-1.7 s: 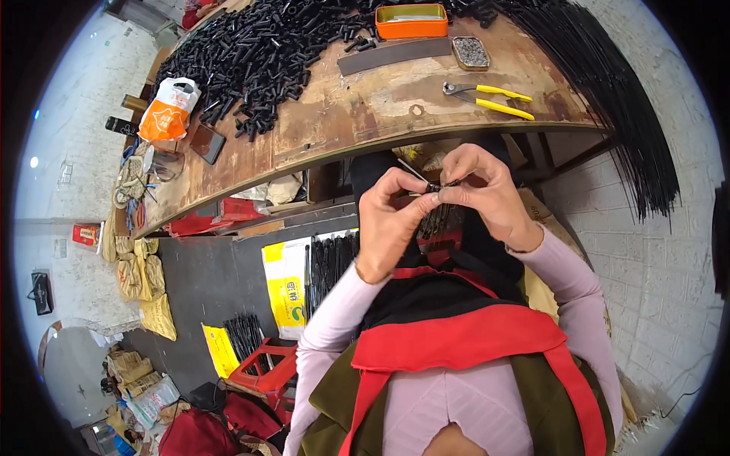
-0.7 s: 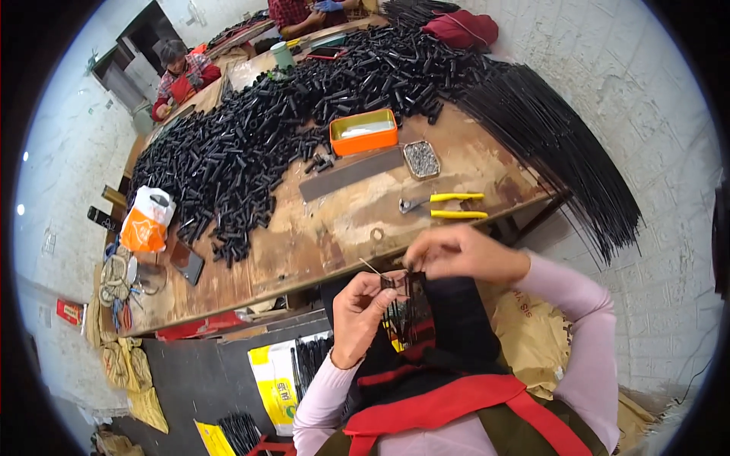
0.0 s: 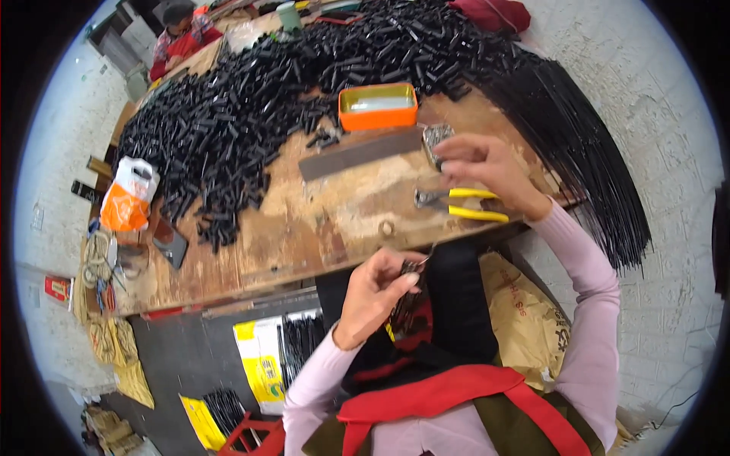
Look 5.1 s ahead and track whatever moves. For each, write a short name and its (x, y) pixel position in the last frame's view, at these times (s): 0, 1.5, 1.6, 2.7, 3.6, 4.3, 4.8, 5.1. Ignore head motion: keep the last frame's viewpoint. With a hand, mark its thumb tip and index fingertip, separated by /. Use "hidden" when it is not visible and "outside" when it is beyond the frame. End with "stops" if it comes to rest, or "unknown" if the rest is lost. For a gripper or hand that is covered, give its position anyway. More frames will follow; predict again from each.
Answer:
yellow-handled cutting pliers: (456, 202) (456, 202) (456, 202) (456, 202) (456, 202) (456, 202) (452, 196) (474, 250)
black umbrella rib assembly with hub: (407, 291) (458, 329) (458, 330) (507, 314) (379, 326) (321, 336) (341, 352) (340, 344)
left hand: (417, 278)/(408, 275) (464, 333)/(467, 314) (465, 334)/(467, 314) (503, 314)/(492, 303) (381, 310)/(354, 290) (311, 333)/(297, 297) (348, 342)/(351, 335) (362, 336)/(357, 329)
right hand: (449, 166)/(440, 158) (492, 324)/(490, 315) (490, 325)/(490, 316) (523, 322)/(533, 303) (385, 325)/(383, 319) (348, 338)/(357, 333) (464, 205)/(464, 179) (460, 247)/(445, 250)

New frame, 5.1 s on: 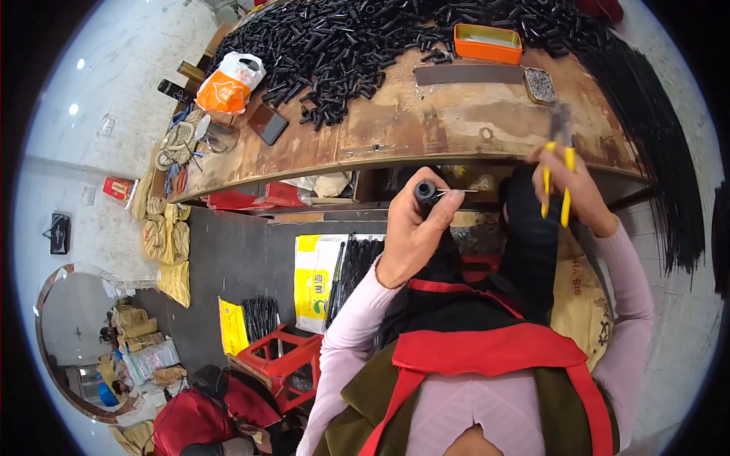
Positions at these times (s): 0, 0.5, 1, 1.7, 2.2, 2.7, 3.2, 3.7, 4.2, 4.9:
yellow-handled cutting pliers: (559, 162) (504, 206) (507, 215) (518, 250) (527, 246) (529, 261) (515, 264) (494, 243) (512, 245) (546, 127)
black umbrella rib assembly with hub: (431, 205) (441, 228) (442, 228) (447, 247) (458, 238) (466, 233) (459, 232) (451, 223) (450, 230) (393, 158)
left hand: (455, 198)/(449, 196) (465, 226)/(467, 183) (467, 229)/(475, 189) (470, 265)/(477, 215) (477, 246)/(488, 212) (479, 246)/(494, 206) (470, 240)/(489, 209) (465, 226)/(472, 214) (466, 235)/(467, 220) (412, 154)/(426, 136)
right hand: (548, 157)/(534, 162) (522, 205)/(488, 166) (523, 202)/(492, 170) (531, 270)/(515, 235) (542, 275)/(531, 236) (540, 308)/(529, 277) (521, 301)/(519, 269) (489, 254)/(493, 234) (512, 264)/(513, 238) (551, 138)/(548, 124)

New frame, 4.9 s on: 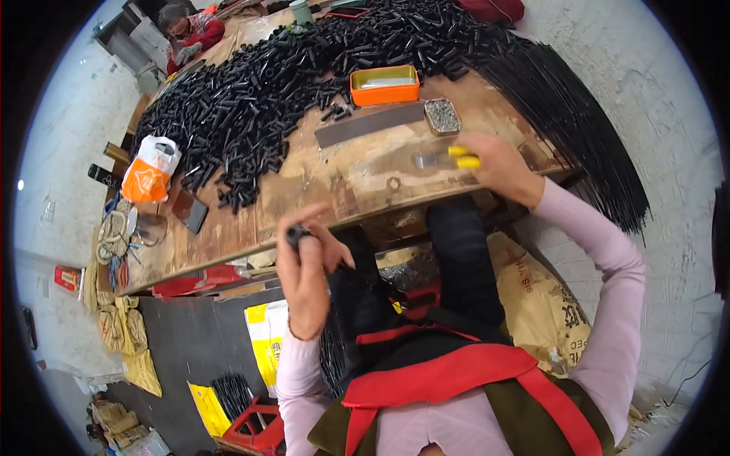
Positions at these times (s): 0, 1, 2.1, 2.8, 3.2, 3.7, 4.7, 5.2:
yellow-handled cutting pliers: (455, 157) (451, 88) (477, 227) (470, 230) (465, 238) (446, 234) (470, 296) (492, 289)
black umbrella rib assembly with hub: (303, 242) (390, 265) (396, 285) (412, 279) (408, 281) (397, 275) (402, 282) (419, 276)
left hand: (319, 235)/(331, 210) (389, 264)/(402, 225) (384, 263)/(414, 228) (406, 254)/(428, 219) (404, 261)/(423, 222) (383, 246)/(406, 204) (387, 268)/(417, 268) (412, 265)/(437, 257)
right hand: (464, 165)/(457, 153) (448, 109)/(448, 107) (443, 241)/(440, 234) (434, 248)/(427, 245) (427, 253)/(424, 248) (436, 240)/(440, 245) (460, 292)/(463, 302) (474, 290)/(473, 285)

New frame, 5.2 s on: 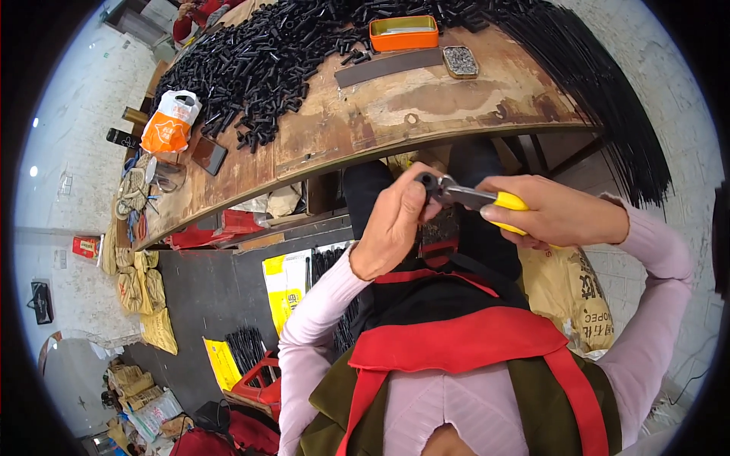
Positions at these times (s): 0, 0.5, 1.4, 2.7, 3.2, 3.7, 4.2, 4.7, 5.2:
yellow-handled cutting pliers: (500, 205) (530, 79) (538, 93) (535, 88) stops
bundle of black umbrella ribs: hidden hidden hidden hidden hidden hidden (315, 40) (291, 59) (421, 34)
right hand: (484, 216)/(484, 217) (539, 78)/(542, 66) (549, 83)/(545, 80) (662, 75)/(656, 70) unknown

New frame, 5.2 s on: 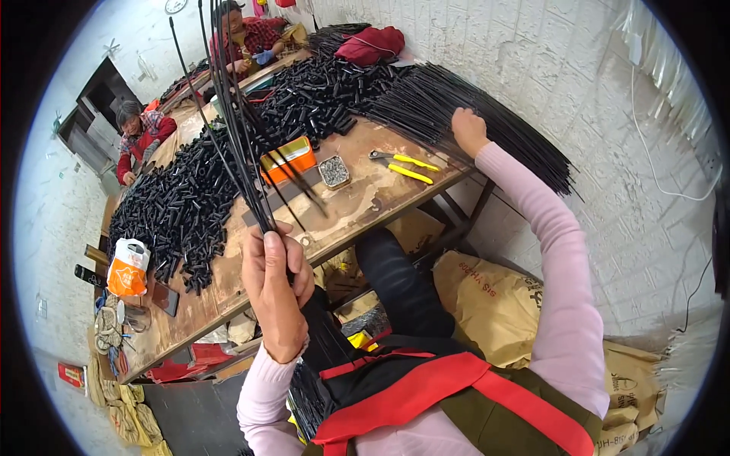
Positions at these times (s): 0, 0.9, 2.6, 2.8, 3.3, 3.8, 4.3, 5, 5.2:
bundle of black umbrella ribs: (257, 199) (255, 197) (235, 235) (230, 250) (235, 245) (245, 237) (268, 251) (260, 259) (259, 269)
left hand: (269, 233)/(285, 230) (268, 227)/(284, 221) (246, 263)/(257, 268) (233, 261)/(245, 264) (241, 261)/(250, 260) (260, 252)/(272, 226) (266, 250)/(294, 235) (259, 266)/(287, 254) (256, 272)/(287, 259)
right hand: (457, 124)/(460, 118) (272, 108)/(274, 118) (202, 144)/(213, 147) (201, 136)/(220, 140) (198, 98)/(208, 114) (162, 110)/(161, 141) (199, 140)/(193, 165) (213, 205)/(207, 224) (216, 221)/(210, 238)

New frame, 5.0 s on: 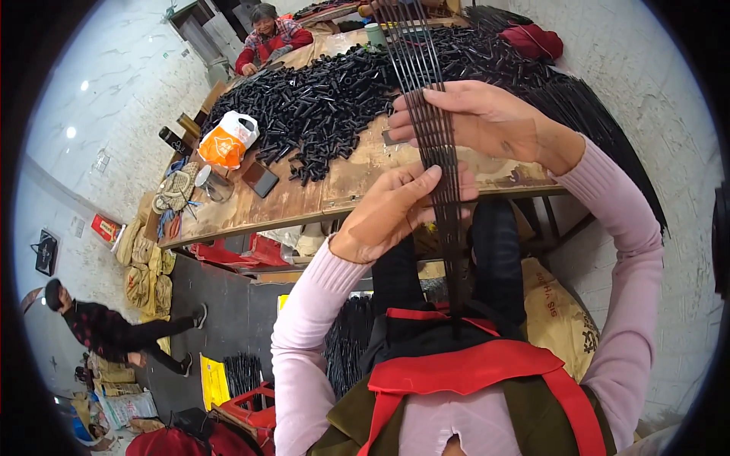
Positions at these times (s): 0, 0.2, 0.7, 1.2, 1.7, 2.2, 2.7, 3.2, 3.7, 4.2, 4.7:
bundle of black umbrella ribs: (440, 160) (438, 167) (438, 180) (428, 163) (429, 151) (427, 142) (429, 153) (425, 158) stops
left hand: (436, 165)/(457, 170) (434, 168)/(460, 173) (407, 141)/(440, 148) (413, 174)/(418, 166) (427, 164)/(428, 144) (429, 174)/(430, 157) (430, 143)/(428, 125) (423, 140)/(426, 129) (419, 137)/(422, 128) (423, 141)/(425, 132) (423, 143)/(425, 131)
right hand: (428, 89)/(398, 107) (428, 103)/(398, 118) (432, 212)/(420, 203) (427, 194)/(421, 187) (437, 192)/(425, 181) (447, 100)/(448, 100) (472, 115)/(464, 108) (470, 147)/(436, 125) (470, 152)/(430, 123) (472, 140)/(447, 123) (462, 136)/(451, 123)

